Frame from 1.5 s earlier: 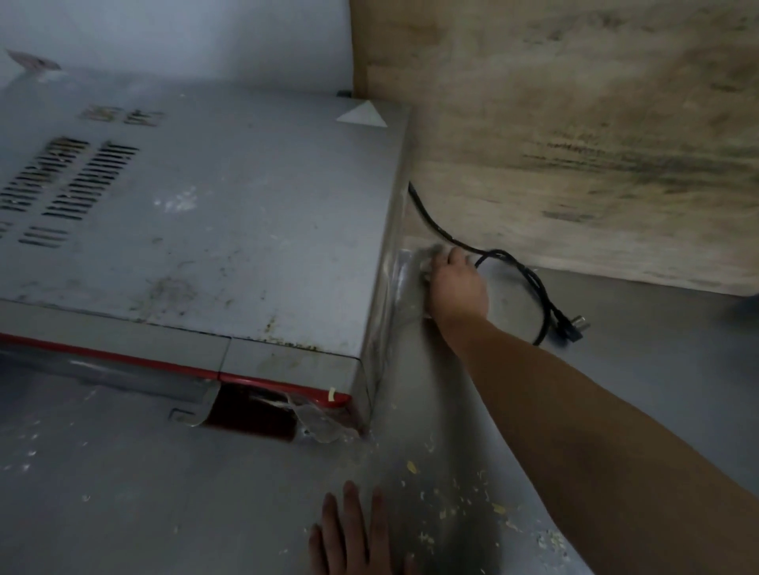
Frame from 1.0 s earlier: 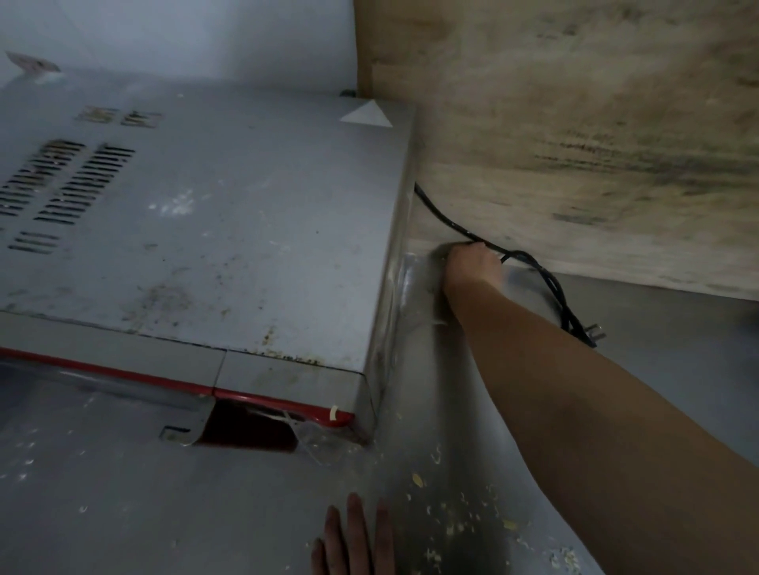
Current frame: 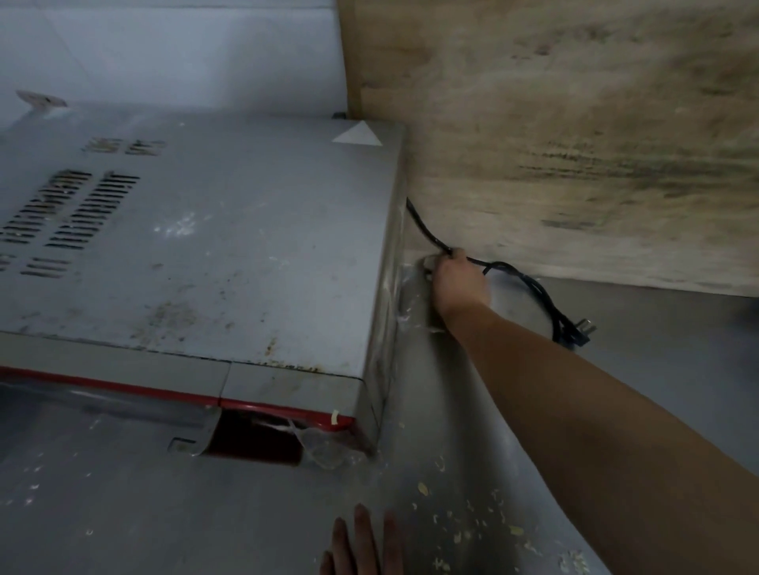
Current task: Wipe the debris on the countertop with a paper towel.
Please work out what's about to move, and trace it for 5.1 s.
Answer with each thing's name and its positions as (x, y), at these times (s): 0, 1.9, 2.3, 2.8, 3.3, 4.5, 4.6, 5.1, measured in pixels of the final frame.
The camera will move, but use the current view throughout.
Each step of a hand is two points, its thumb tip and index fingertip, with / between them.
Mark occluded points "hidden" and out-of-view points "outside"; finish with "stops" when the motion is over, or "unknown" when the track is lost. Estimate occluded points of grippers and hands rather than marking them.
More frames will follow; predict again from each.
crumpled white paper towel: (431, 268) (407, 325) (415, 342) (395, 396) (410, 395) (393, 453) (386, 456) (385, 458)
left hand: (387, 480)/(379, 459) (418, 527)/(398, 511) outside/(395, 522) outside/(392, 522) outside/(389, 522) unknown
right hand: (450, 268)/(448, 263) (408, 355)/(393, 336) (428, 362)/(416, 342) (404, 410)/(388, 390) (420, 409)/(408, 386) (361, 481)/(372, 469) (346, 495)/(367, 466) (335, 508)/(365, 472)

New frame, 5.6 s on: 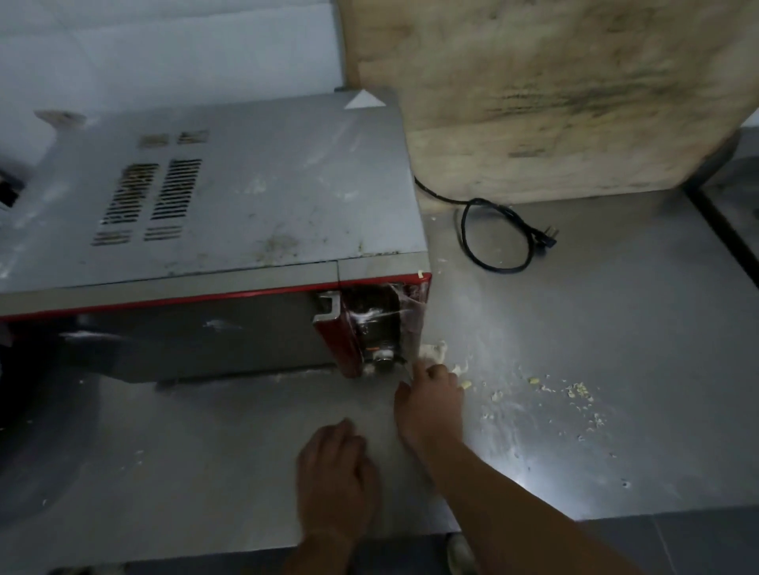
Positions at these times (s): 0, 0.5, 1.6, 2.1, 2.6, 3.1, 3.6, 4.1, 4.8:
crumpled white paper towel: (434, 356) (424, 358) (350, 426) (495, 316) (426, 390) (428, 352) (381, 367) (312, 431) (611, 363)
left hand: (360, 460)/(361, 453) (248, 461)/(244, 427) (251, 452)/(248, 416) (251, 450)/(245, 411) (250, 449)/(243, 410) (249, 449)/(245, 411) (249, 450)/(247, 414) (251, 452)/(248, 415) (249, 451)/(241, 412)
right hand: (404, 383)/(416, 362) (393, 380)/(412, 359) (351, 455)/(352, 433) (497, 328)/(500, 315) (437, 422)/(425, 398) (405, 376)/(414, 360) (356, 386)/(370, 363) (324, 446)/(316, 423) (600, 376)/(599, 370)

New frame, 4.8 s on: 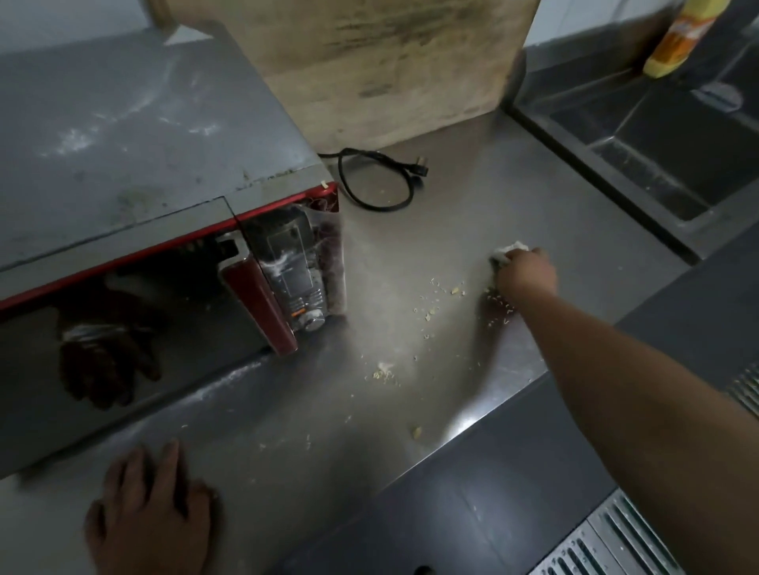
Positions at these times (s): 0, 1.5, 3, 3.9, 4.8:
crumpled white paper towel: (509, 253) (510, 294) (433, 291) (443, 281) (471, 368)
left hand: (195, 489)/(166, 455) (263, 448)/(237, 411) (260, 460)/(238, 421) (257, 451)/(235, 411) (258, 452)/(234, 409)
right hand: (505, 266)/(502, 264) (506, 310)/(504, 303) (446, 294)/(442, 284) (447, 297)/(448, 288) (472, 401)/(472, 380)

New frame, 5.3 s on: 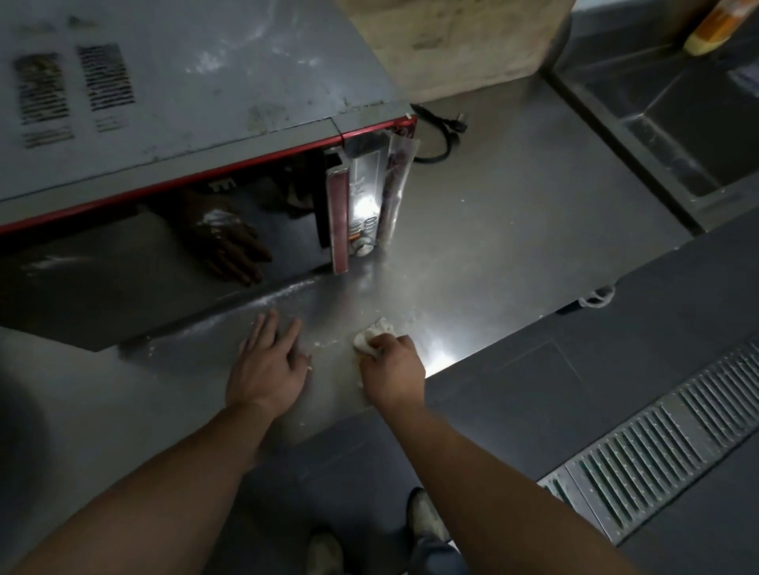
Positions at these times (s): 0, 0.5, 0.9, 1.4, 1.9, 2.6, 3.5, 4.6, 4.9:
crumpled white paper towel: (372, 337) (412, 283) (305, 324) (333, 286) (309, 285) (148, 348) (226, 312) (199, 386) (190, 401)
left hand: (303, 350)/(295, 322) (189, 409)/(169, 376) (180, 419)/(154, 383) (166, 425)/(149, 389) (160, 424)/(147, 389) (150, 422)/(140, 393) (150, 423)/(140, 394) (152, 426)/(143, 397) (118, 447)/(119, 411)
right hand: (369, 357)/(368, 345) (409, 289)/(417, 281) (309, 350)/(310, 338) (330, 307)/(335, 290) (264, 314)/(286, 282) (144, 391)/(149, 356) (197, 343)/(215, 307) (208, 429)/(207, 407) (225, 416)/(210, 407)

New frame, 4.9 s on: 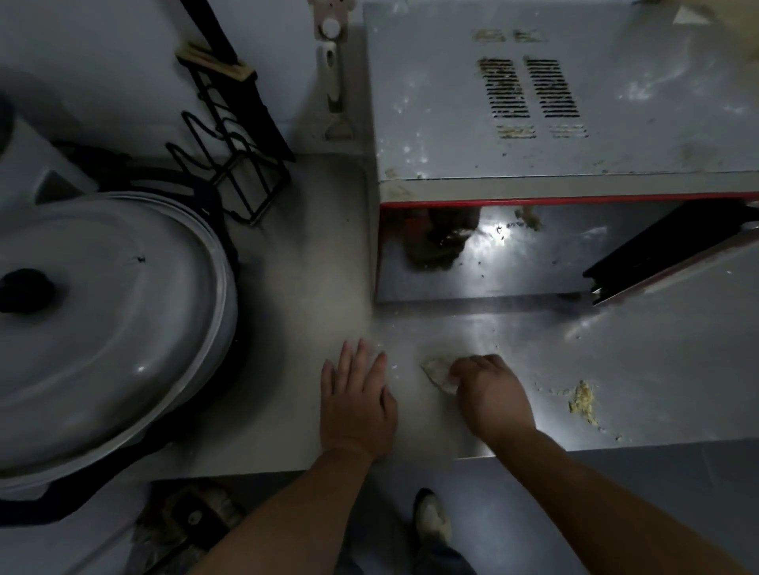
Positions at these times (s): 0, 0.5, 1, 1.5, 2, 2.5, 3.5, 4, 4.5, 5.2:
crumpled white paper towel: (440, 372) (330, 318) (335, 349) (322, 354) (277, 304) (334, 359) (283, 269) (325, 201) (333, 343) (291, 337)
left hand: (384, 389)/(380, 357) (288, 411)/(270, 373) (293, 412)/(272, 370) (294, 415)/(274, 370) (293, 415)/(274, 370) (295, 420)/(278, 375) (292, 419)/(275, 376) (293, 421)/(274, 373) (294, 425)/(278, 384) (296, 415)/(268, 367)
right hand: (472, 399)/(457, 385) (347, 330)/(337, 305) (354, 367)/(348, 348) (331, 353)/(331, 342) (294, 318)/(288, 304) (349, 364)/(345, 351) (271, 298)/(286, 270) (294, 226)/(326, 202) (312, 395)/(334, 358) (322, 370)/(297, 348)

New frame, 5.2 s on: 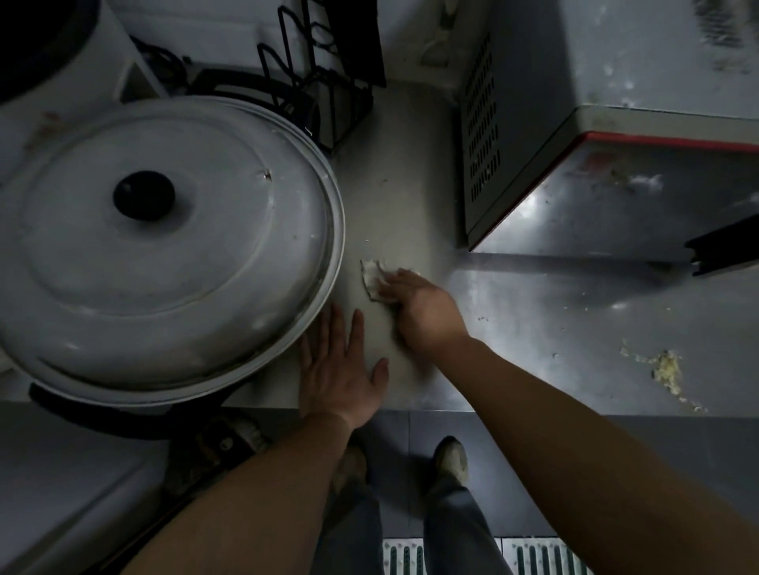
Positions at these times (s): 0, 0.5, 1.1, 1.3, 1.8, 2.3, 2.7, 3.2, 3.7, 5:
crumpled white paper towel: (377, 280) (379, 319) (370, 310) (373, 306) (361, 271) (406, 254) (440, 241) (400, 257) (510, 293) (391, 307)
left hand: (383, 358)/(354, 309) (362, 424)/(361, 384) (291, 461)/(276, 412) (306, 450)/(291, 398) (357, 406)/(346, 359) (398, 356)/(377, 317) (396, 361)/(377, 313) (397, 359)/(376, 309) (400, 358)/(378, 310) (393, 360)/(371, 305)
right hand: (409, 316)/(382, 292) (390, 359)/(376, 331) (381, 352)/(373, 318) (376, 337)/(370, 313) (373, 311)/(364, 275) (346, 273)/(342, 236) (428, 284)/(442, 247) (401, 295)/(400, 263) (507, 322)/(510, 298) (378, 337)/(377, 314)

